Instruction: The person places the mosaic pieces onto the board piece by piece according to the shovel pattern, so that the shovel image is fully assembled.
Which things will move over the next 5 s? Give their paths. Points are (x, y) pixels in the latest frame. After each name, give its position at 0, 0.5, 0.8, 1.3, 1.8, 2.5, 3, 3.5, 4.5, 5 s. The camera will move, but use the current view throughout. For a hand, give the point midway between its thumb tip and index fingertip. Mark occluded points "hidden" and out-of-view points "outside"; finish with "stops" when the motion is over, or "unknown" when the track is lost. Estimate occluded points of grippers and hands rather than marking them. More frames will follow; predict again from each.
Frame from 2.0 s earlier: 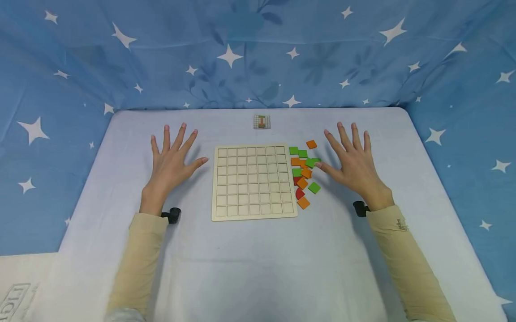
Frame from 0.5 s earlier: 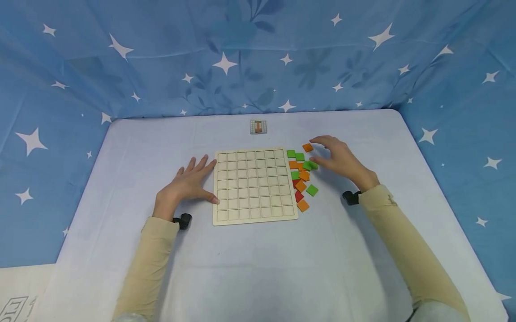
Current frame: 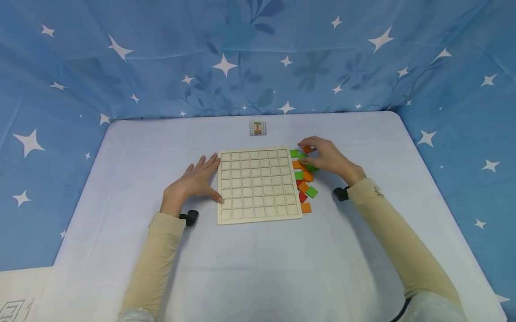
green square tile: (295, 153) (294, 152) (293, 152) (294, 153) (295, 153) (296, 153) (289, 152) (278, 151) (267, 154) (264, 154)
right hand: (304, 153) (297, 155) (295, 154) (297, 155) (298, 156) (299, 157) (294, 155) (281, 154) (270, 155) (267, 156)

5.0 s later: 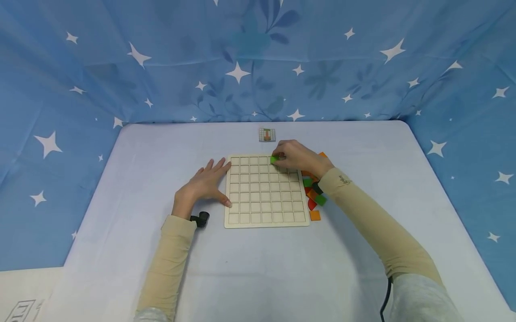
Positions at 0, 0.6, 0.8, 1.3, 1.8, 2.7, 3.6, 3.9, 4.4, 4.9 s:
right hand: (277, 162) (274, 162) (274, 162) (275, 162) (277, 162) (299, 163) (317, 167) stops

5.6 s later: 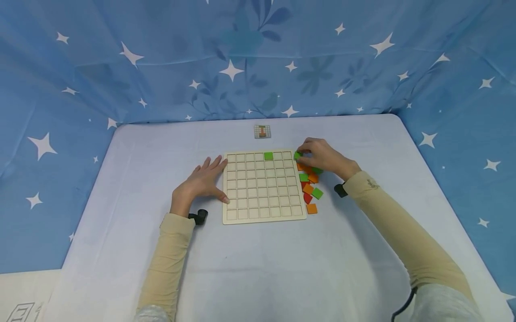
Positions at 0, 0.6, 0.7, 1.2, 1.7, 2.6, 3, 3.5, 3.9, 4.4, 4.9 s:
green square tile: (298, 157) (283, 155) (281, 155) (271, 157) (264, 157) (259, 157) stops
right hand: (301, 158) (286, 156) (284, 156) (274, 158) (266, 159) (261, 160) (261, 160) (264, 160) (271, 159) (283, 160) (295, 162)

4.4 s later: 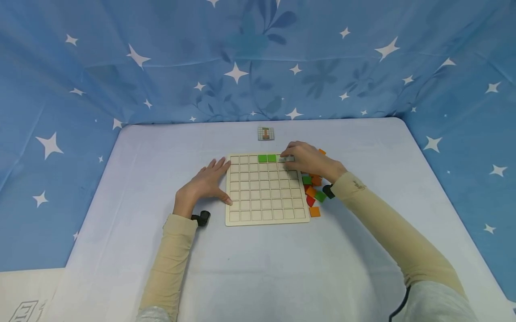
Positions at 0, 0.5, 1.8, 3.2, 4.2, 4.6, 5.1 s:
green square tile: hidden hidden (322, 169) (322, 168) (304, 162) (297, 161) (287, 159)
right hand: (287, 162) (299, 164) (322, 171) (326, 171) (308, 163) (300, 162) (290, 160)

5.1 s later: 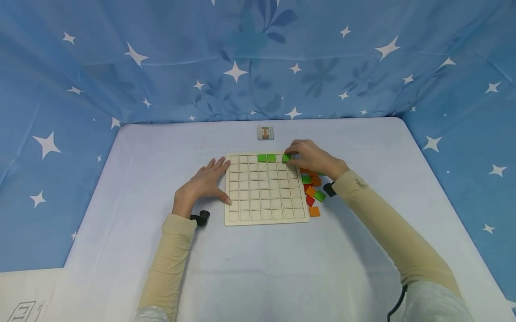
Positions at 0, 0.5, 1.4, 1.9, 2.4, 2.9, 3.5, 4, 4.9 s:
green square tile: (286, 158) (274, 158) (257, 157) (252, 158) stops
right hand: (290, 159) (277, 158) (260, 160) (255, 160) (255, 161) (265, 161) (284, 160) (301, 157) (323, 152)

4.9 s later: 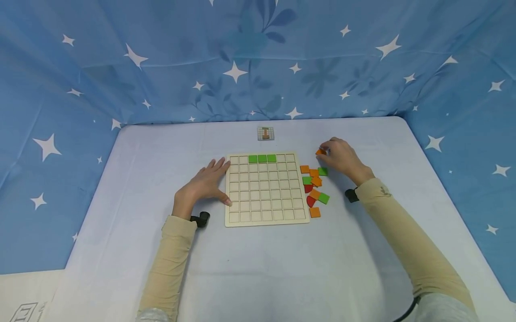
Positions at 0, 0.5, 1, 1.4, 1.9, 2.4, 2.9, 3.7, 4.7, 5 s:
orange square tile: (321, 152) (321, 152) (316, 155) (308, 156) (297, 158) (289, 160) (281, 162) (271, 165) (263, 166) (262, 167)
right hand: (324, 153) (325, 154) (320, 156) (312, 157) (301, 159) (292, 161) (283, 164) (273, 167) (265, 168) (265, 169)

